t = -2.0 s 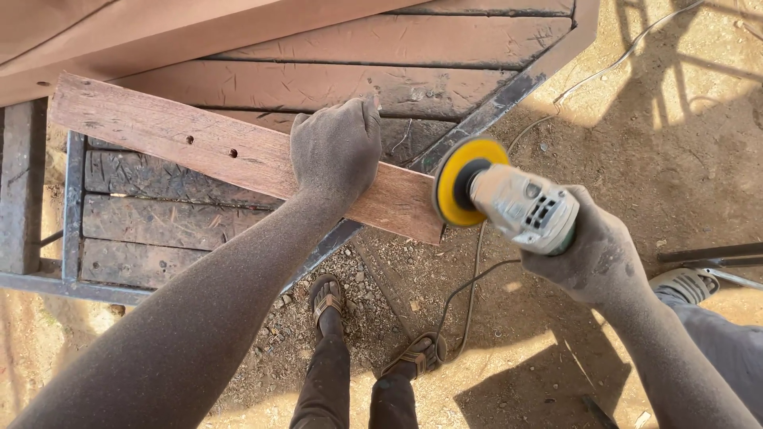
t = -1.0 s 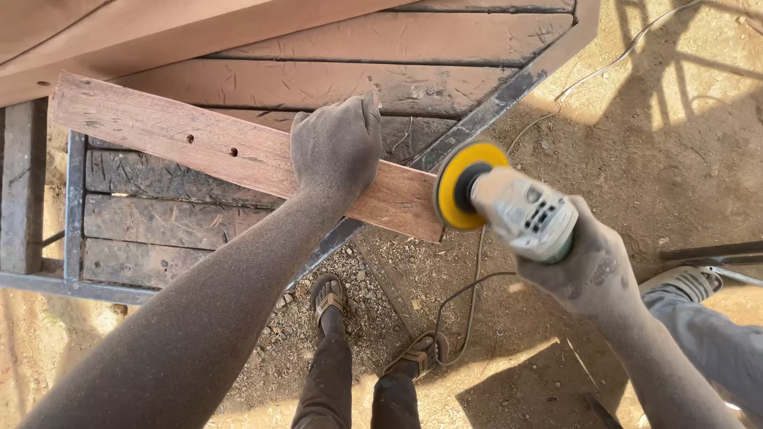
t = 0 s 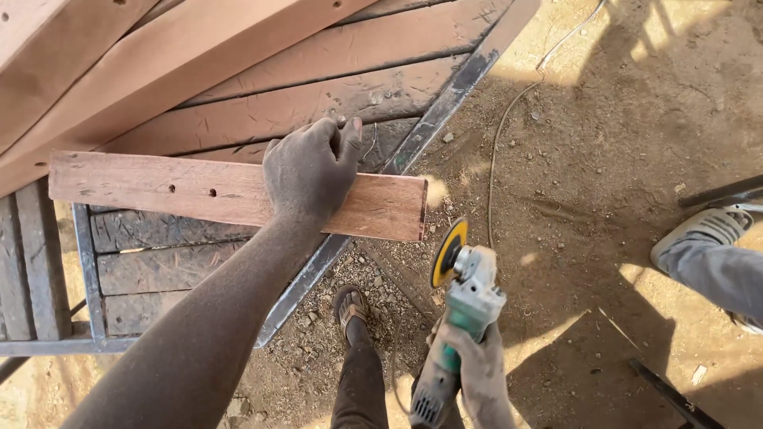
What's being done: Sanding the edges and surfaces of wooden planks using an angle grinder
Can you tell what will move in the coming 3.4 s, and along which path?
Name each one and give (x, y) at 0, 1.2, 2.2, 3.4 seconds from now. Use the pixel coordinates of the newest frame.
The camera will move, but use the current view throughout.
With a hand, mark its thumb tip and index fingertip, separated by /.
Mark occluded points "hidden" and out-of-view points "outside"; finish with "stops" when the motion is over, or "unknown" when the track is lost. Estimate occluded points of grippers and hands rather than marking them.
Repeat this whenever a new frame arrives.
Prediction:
angle grinder with yellow disc: (469, 312) (540, 258) (505, 111) (499, 130)
short wooden plank with drilled holes: (238, 194) (219, 170) (217, 160) (212, 163)
left hand: (354, 124)/(336, 160) (295, 82)/(309, 126) (299, 84)/(308, 121) (301, 85)/(311, 119)
right hand: (445, 327)/(457, 304) (509, 291)/(528, 252) (498, 162)/(513, 110) (509, 176)/(521, 117)

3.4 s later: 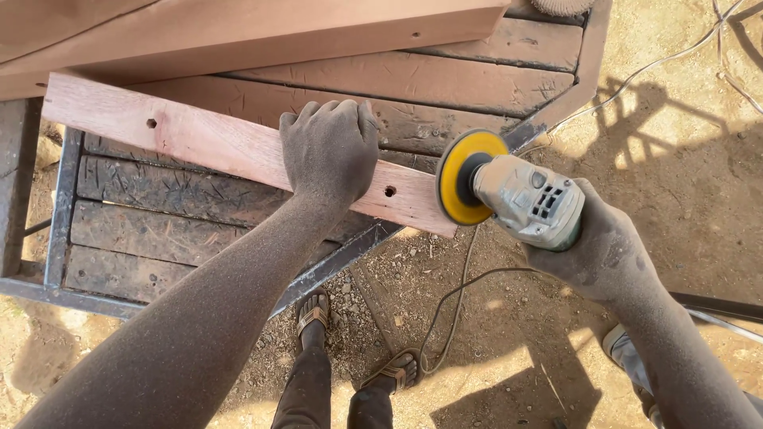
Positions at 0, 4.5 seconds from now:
angle grinder with yellow disc: (531, 203) outside
short wooden plank with drilled holes: (250, 153) (260, 183)
left hand: (363, 105)/(359, 137) (397, 158)/(362, 177)
right hand: (528, 247)/(553, 197) outside

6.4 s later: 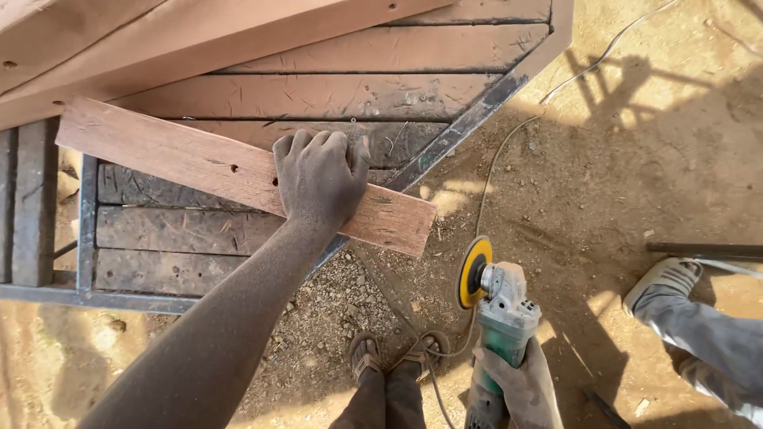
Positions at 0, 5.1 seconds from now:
angle grinder with yellow disc: (504, 327) (520, 200)
right hand: (479, 348)/(495, 324) (516, 248)/(528, 192)

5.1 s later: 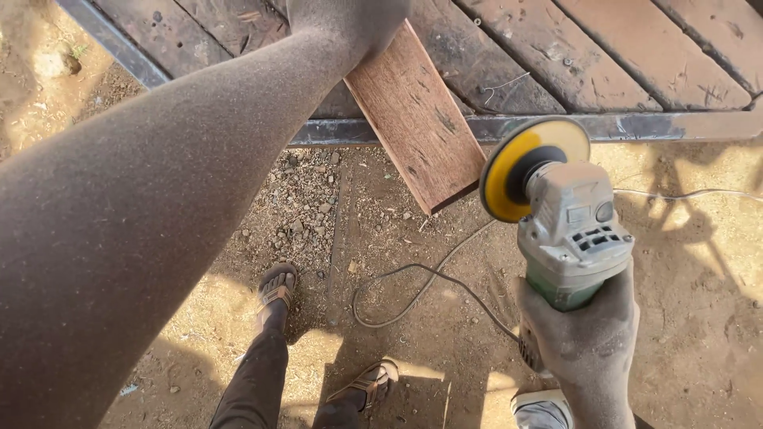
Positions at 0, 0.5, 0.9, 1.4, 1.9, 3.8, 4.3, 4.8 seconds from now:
angle grinder with yellow disc: (570, 236) (542, 242) (516, 259) (575, 282) (513, 340) (565, 227) (534, 249) (557, 244)
short wooden plank with drilled holes: hidden hidden hidden (399, 98) (390, 47) (414, 92) (412, 91) (412, 97)
right hand: (523, 279)/(583, 236) (505, 281)/(568, 267) (500, 303)/(555, 265) (522, 303)/(553, 293) (470, 352)/(494, 351) (514, 275)/(569, 241) (501, 290)/(562, 252) (509, 286)/(568, 269)

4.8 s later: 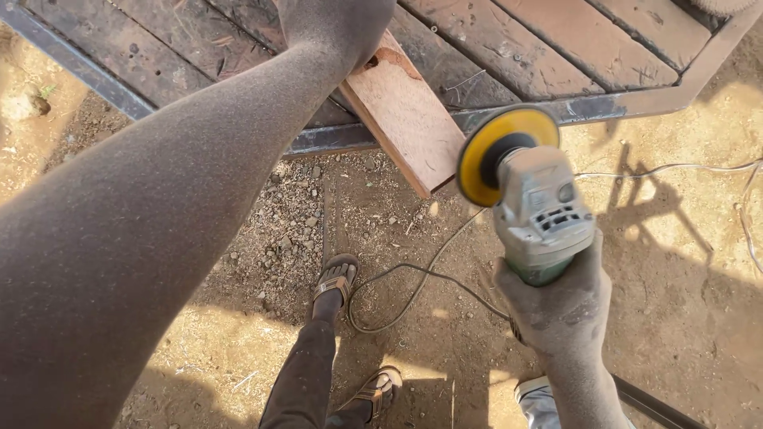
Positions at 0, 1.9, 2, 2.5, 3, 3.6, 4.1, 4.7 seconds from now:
angle grinder with yellow disc: (540, 218) (539, 211) (554, 208) (531, 219) (563, 177) (525, 304) (550, 298) (530, 219)
short wooden plank with drilled holes: (391, 101) (392, 93) (391, 95) (388, 94) (391, 93) outside (339, 22) (366, 82)
left hand: (345, 9)/(357, 27) (349, 3)/(361, 15) (348, 6)/(362, 12) (345, 5)/(360, 9) (343, 8)/(360, 14) (490, 61)/(403, 63) (456, 59)/(391, 73) outside
right hand: (502, 263)/(554, 241) (509, 259)/(556, 235) (520, 253)/(572, 217) (502, 267)/(550, 243) (536, 227)/(589, 209) (489, 326)/(511, 319) (508, 321)/(538, 309) (494, 267)/(528, 244)

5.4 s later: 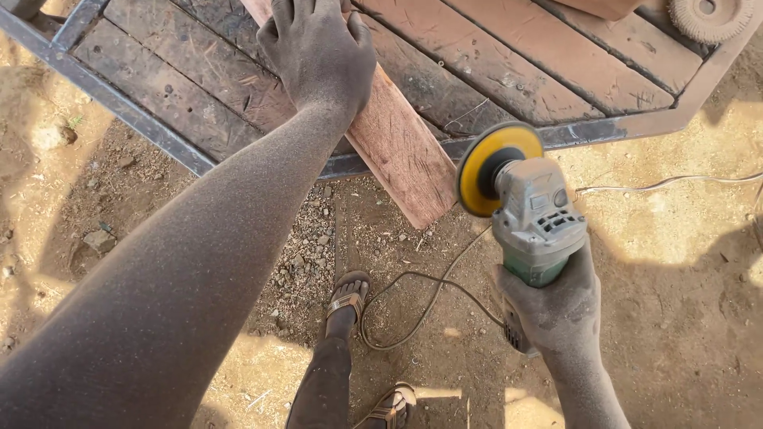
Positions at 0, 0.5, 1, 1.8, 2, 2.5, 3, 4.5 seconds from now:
angle grinder with yellow disc: (535, 224) (510, 245) (515, 243) (563, 227) (539, 217) (522, 230) (511, 243) (543, 221)
left hand: (348, 17)/(346, 21) (351, 19)/(349, 31) stops
right hand: (497, 269)/(536, 238) (488, 291)/(527, 264) (490, 288)/(534, 261) (521, 267)/(554, 240) (501, 267)/(540, 232) (493, 280)/(535, 258) (487, 291)/(531, 267) (512, 264)/(565, 216)

